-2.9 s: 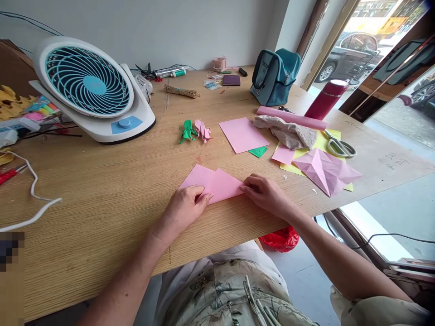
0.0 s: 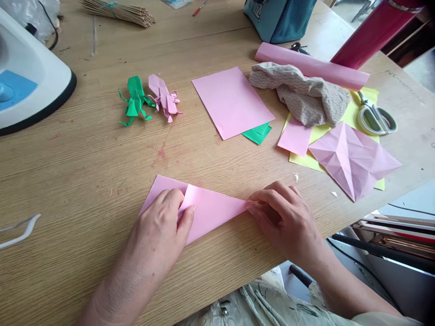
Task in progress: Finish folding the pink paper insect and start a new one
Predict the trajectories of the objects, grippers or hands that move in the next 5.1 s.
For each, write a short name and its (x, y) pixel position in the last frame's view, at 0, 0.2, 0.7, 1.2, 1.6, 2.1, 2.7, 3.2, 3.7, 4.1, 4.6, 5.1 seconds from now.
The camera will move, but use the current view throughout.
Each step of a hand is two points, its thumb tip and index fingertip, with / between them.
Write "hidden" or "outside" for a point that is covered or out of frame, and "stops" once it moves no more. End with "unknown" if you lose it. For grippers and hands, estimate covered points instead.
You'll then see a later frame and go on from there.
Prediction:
right hand: (255, 207)/(252, 206) (254, 227)/(244, 208) (247, 229)/(241, 207) (252, 227)/(247, 205) (253, 227)/(248, 204) stops

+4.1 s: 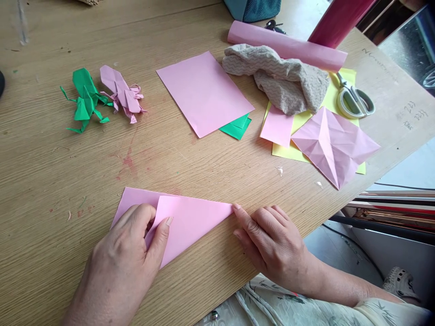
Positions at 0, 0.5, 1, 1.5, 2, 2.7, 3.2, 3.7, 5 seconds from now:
pink paper folded to a point: (177, 221) (176, 221) (176, 222) (179, 222) (181, 223) (148, 228) (151, 228) (153, 229) (150, 224)
left hand: (162, 219)/(151, 240) (162, 218)/(154, 238) (162, 216)/(155, 235) (167, 217)/(170, 198) (176, 226)/(186, 207) (212, 239)/(187, 207) (217, 245)/(210, 203) (212, 244)/(221, 202) (217, 247)/(195, 207)
right hand: (240, 230)/(234, 206) (241, 231)/(235, 206) (240, 230)/(234, 206) (239, 231)/(234, 206) (237, 232)/(233, 207) (246, 230)/(234, 218) (244, 230)/(233, 211) (247, 229)/(232, 212) (231, 232)/(212, 222)

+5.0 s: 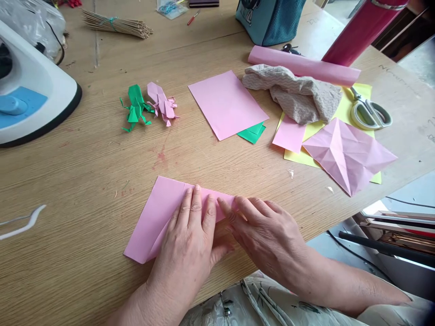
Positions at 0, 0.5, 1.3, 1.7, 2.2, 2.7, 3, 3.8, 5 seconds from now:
left hand: (228, 237)/(212, 197) (227, 241)/(211, 198) (229, 250)/(216, 212) (226, 251)/(212, 214) (232, 266)/(213, 218) (234, 277)/(206, 224) (232, 285)/(200, 228) (187, 217)/(205, 196) (220, 242)/(223, 198)
right hand: (242, 223)/(225, 213) (233, 220)/(223, 210) (231, 217)/(221, 204) (230, 217)/(219, 201) (230, 217)/(218, 201) (232, 216)/(219, 200) (232, 215)/(219, 201) (233, 215)/(221, 202) (248, 257)/(232, 229)

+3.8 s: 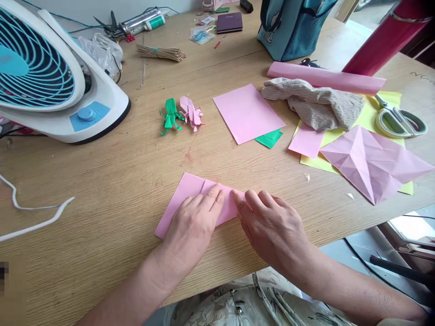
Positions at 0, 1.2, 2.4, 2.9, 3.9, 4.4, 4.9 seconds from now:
pink paper folded to a point: (198, 193) (201, 199) (209, 209) (211, 211) (210, 211) (200, 200) (201, 204)
left hand: (209, 208)/(224, 191) (235, 237)/(240, 195) (216, 200)/(233, 192) (217, 200)/(232, 191) (218, 200)/(232, 191) (232, 236)/(237, 204) (256, 271)/(226, 208)
right hand: (248, 211)/(238, 198) (262, 251)/(247, 223) (260, 236)/(244, 212) (248, 241)/(238, 214) (239, 240)/(234, 215) (237, 243)/(232, 208) (239, 245)/(227, 215)

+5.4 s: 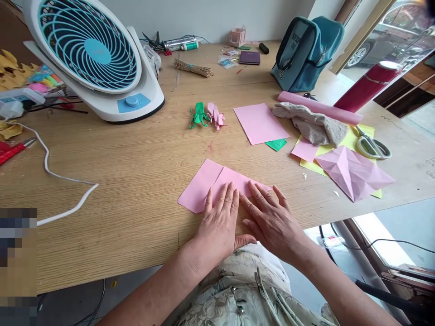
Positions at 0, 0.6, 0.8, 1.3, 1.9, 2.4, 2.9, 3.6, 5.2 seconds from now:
pink paper folded to a point: (219, 183) (220, 185) (220, 185) (220, 185) (220, 184) (220, 204) (214, 213) (202, 203) (209, 214)
left hand: (258, 238)/(238, 191) (231, 241)/(212, 201) (224, 242)/(206, 204) (222, 246)/(201, 204) (230, 230)/(222, 195) (220, 251)/(218, 214) (213, 221)/(199, 193) (200, 208)/(203, 178) (198, 279)/(197, 240)
right hand: (246, 219)/(239, 194) (245, 219)/(240, 194) (245, 221)/(236, 198) (242, 222)/(245, 190) (264, 219)/(259, 198) (251, 262)/(236, 247) (227, 287)/(212, 275) (281, 246)/(267, 232) unknown

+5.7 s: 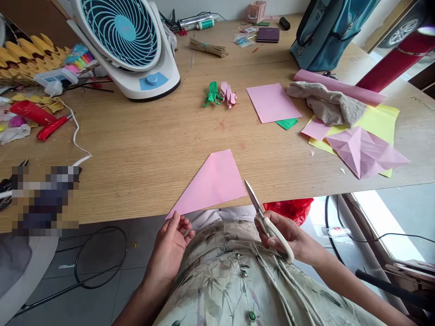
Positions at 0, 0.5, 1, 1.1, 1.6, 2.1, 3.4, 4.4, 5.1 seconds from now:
pink paper folded to a point: (213, 183) (209, 191) (209, 191) (209, 182) (219, 146) (224, 138) (244, 172) (253, 176) (241, 141)
white-handled scissors: (264, 220) (260, 222) (271, 225) (280, 222) (273, 218) (255, 210) (303, 166) (305, 177) (294, 210)
left hand: (183, 212)/(183, 218) (194, 217)/(197, 220) (217, 208)/(217, 210) (218, 203)/(218, 203) (227, 171)/(227, 176) (233, 164)/(237, 170) (237, 230)/(229, 183) (240, 184)/(229, 175) (234, 154)/(236, 131)
right hand: (268, 242)/(264, 233) (265, 242)/(259, 234) (283, 245)/(267, 238) (288, 238)/(271, 236) (273, 230)/(262, 230) (250, 217)/(246, 222) (270, 183)/(281, 180) (275, 196)/(288, 191) (297, 229)/(285, 227)

